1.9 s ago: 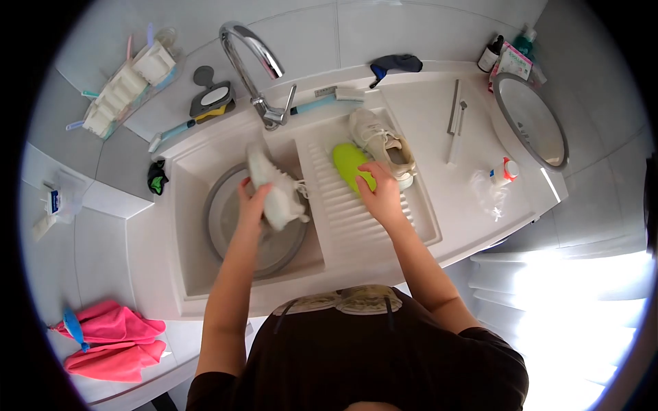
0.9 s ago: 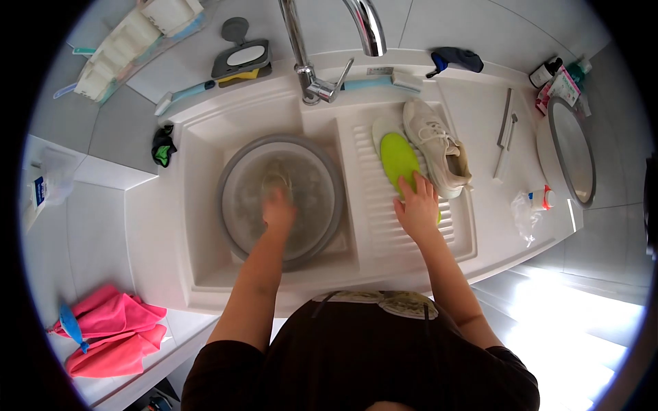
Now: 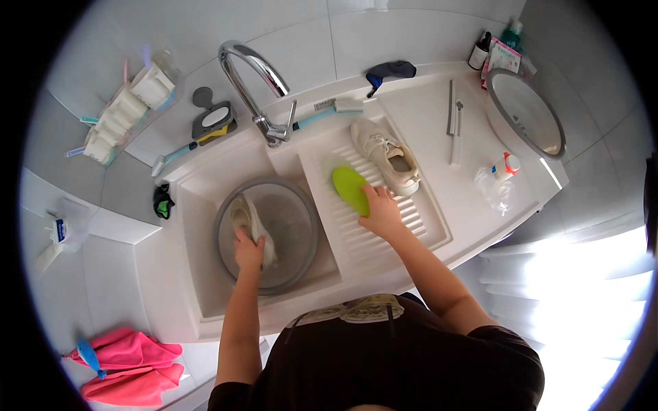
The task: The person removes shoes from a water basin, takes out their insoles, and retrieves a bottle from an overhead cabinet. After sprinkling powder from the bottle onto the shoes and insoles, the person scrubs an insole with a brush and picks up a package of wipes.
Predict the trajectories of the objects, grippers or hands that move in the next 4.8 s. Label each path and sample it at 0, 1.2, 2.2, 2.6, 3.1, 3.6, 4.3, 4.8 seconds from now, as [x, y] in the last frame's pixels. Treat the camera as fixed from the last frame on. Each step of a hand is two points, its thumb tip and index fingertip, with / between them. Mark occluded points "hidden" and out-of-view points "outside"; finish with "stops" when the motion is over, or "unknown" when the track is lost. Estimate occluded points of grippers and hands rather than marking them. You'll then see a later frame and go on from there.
white sneaker: [252, 228] [292, 196] [328, 143] stops
white sneaker: [387, 156] [387, 156] [387, 156] [385, 151] [368, 130] stops
pale insole with lime green side: [353, 191] [342, 226] [354, 217] stops
pale insole: [332, 169] [332, 169] [332, 169] [332, 169] [377, 209] [381, 203] stops
small white bottle: [503, 167] [503, 167] [503, 167] [503, 167] [503, 167] [503, 167] [511, 153] [462, 183]
white bottle cap: [513, 162] [513, 162] [513, 162] [513, 162] [513, 162] [513, 162] [512, 144] hidden
left hand: [262, 239]/[238, 227] [273, 200]/[286, 193] [323, 190]/[308, 177] [374, 247]/[365, 210] [377, 244]/[372, 213] [374, 245]/[373, 217] [462, 195]/[469, 168] [463, 185]/[473, 171]
right hand: [363, 218]/[365, 191] [349, 267]/[350, 249] [377, 184]/[371, 165] [403, 190]/[408, 178] [383, 210]/[379, 197] [420, 214]/[426, 194] [501, 160]/[512, 144] [452, 198]/[449, 173]

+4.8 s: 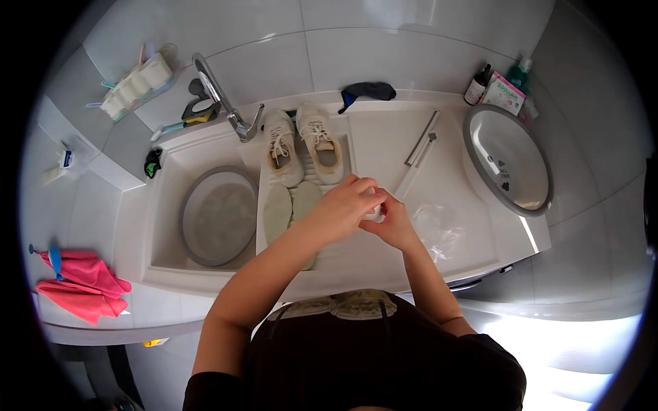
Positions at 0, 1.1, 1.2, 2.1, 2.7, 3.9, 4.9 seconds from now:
small white bottle: [375, 211] [391, 216] [391, 212] [377, 194] [366, 181] [467, 223] [460, 210]
white bottle cap: hidden [383, 198] hidden hidden hidden hidden [443, 215]
red plastic film: hidden [386, 214] [385, 205] [434, 225] [434, 225] [438, 234] [441, 208]
left hand: [368, 211]/[383, 199] [390, 204]/[380, 194] [390, 195]/[372, 193] [417, 193]/[415, 170] [318, 182]/[330, 184] [434, 231]/[436, 226] [436, 213]/[437, 205]
right hand: [359, 223]/[367, 197] [378, 225]/[395, 201] [380, 223]/[398, 200] [371, 224]/[384, 202] [358, 195]/[368, 160] [453, 230]/[473, 210] [449, 217]/[467, 198]

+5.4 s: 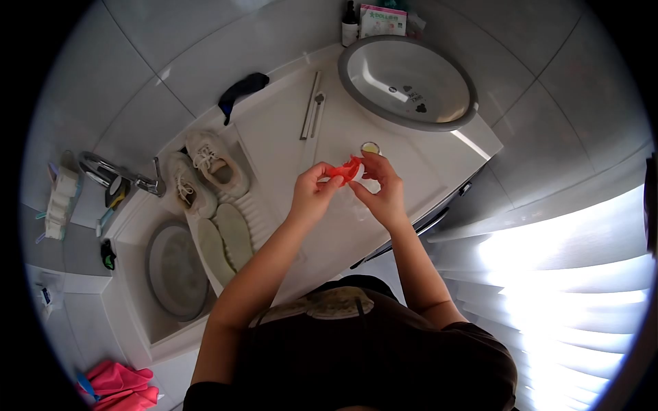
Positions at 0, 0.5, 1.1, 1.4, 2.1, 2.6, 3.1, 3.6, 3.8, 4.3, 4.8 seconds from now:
white bottle cap: [356, 172] [377, 182] [358, 183] [350, 185] [337, 181] [343, 176] [323, 177] [333, 188] [333, 188] [332, 192] hidden
red plastic film: [344, 171] [352, 189] hidden hidden [353, 193] [353, 193] [353, 183] [343, 184] [344, 183] [340, 185] [329, 197]
left hand: [340, 176]/[341, 174] [349, 199]/[349, 180] [353, 196]/[352, 171] [346, 200]/[345, 172] [341, 193]/[334, 173] [343, 188]/[335, 168] [327, 188]/[316, 168] [340, 200]/[334, 176] [341, 200]/[336, 176] [337, 204]/[338, 178] [322, 193]/[329, 183]
right hand: [350, 183]/[364, 152] [376, 196]/[386, 163] [360, 199]/[366, 168] [352, 201]/[356, 168] [369, 173]/[386, 146] [379, 172]/[389, 150] [356, 200]/[358, 190] [348, 204]/[345, 195] [353, 199]/[350, 192] [349, 201]/[346, 197] [345, 200]/[347, 195]

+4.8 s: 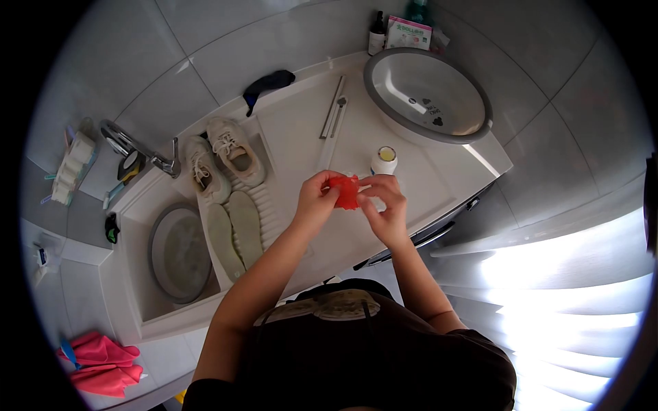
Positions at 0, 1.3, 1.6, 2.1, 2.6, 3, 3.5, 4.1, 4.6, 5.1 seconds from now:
small white bottle: [385, 161] [385, 160] [385, 149] [260, 139] [225, 119] [221, 113] [217, 113] stops
red plastic film: [344, 192] [367, 196] [356, 196] stops
left hand: [338, 189]/[346, 180] [356, 196]/[359, 190] [323, 193]/[322, 186] [218, 221]/[217, 218] [222, 216]/[222, 212] [214, 217]/[214, 214] [214, 218]/[216, 215] stops
right hand: [361, 196]/[363, 191] [378, 171]/[396, 154] [373, 159]/[391, 139] [257, 145]/[262, 124] [221, 129]/[224, 108] [221, 125]/[220, 105] [220, 123]/[217, 108] stops

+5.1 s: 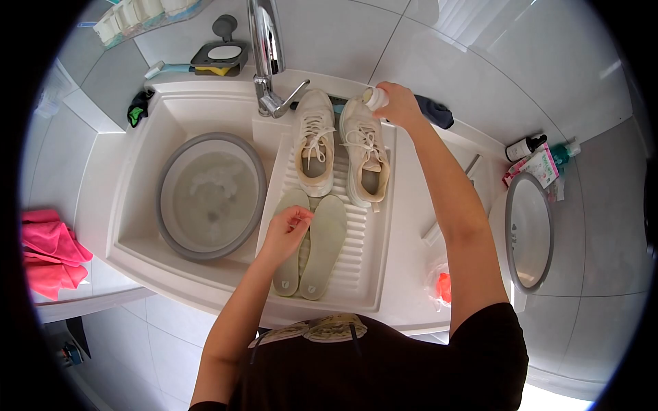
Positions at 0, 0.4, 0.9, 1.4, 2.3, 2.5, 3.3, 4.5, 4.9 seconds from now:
small white bottle: [377, 101] [381, 102] [397, 114] [393, 121] [397, 125] [391, 119] [393, 135] [381, 147] [392, 154]
right hand: [377, 115]/[376, 93] [380, 117]/[380, 94] [394, 128]/[397, 105] [392, 134]/[393, 112] [395, 141]/[397, 117] [389, 134]/[393, 111] [389, 151]/[391, 125] [386, 161]/[380, 134] [391, 170]/[389, 141]

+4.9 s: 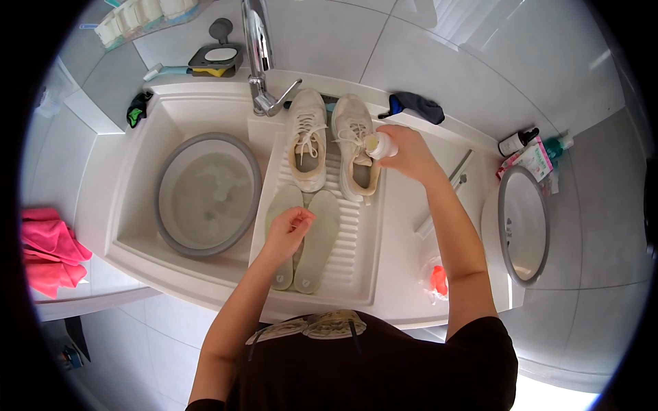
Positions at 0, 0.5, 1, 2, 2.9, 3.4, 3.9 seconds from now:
small white bottle: [381, 147] [394, 156] [392, 154] [390, 186] [384, 182] [377, 177] [372, 176]
right hand: [381, 162]/[378, 135] [396, 169]/[394, 146] [398, 166]/[393, 143] [396, 195]/[392, 175] [380, 199]/[382, 171] [366, 188]/[379, 166] [364, 185]/[373, 167]

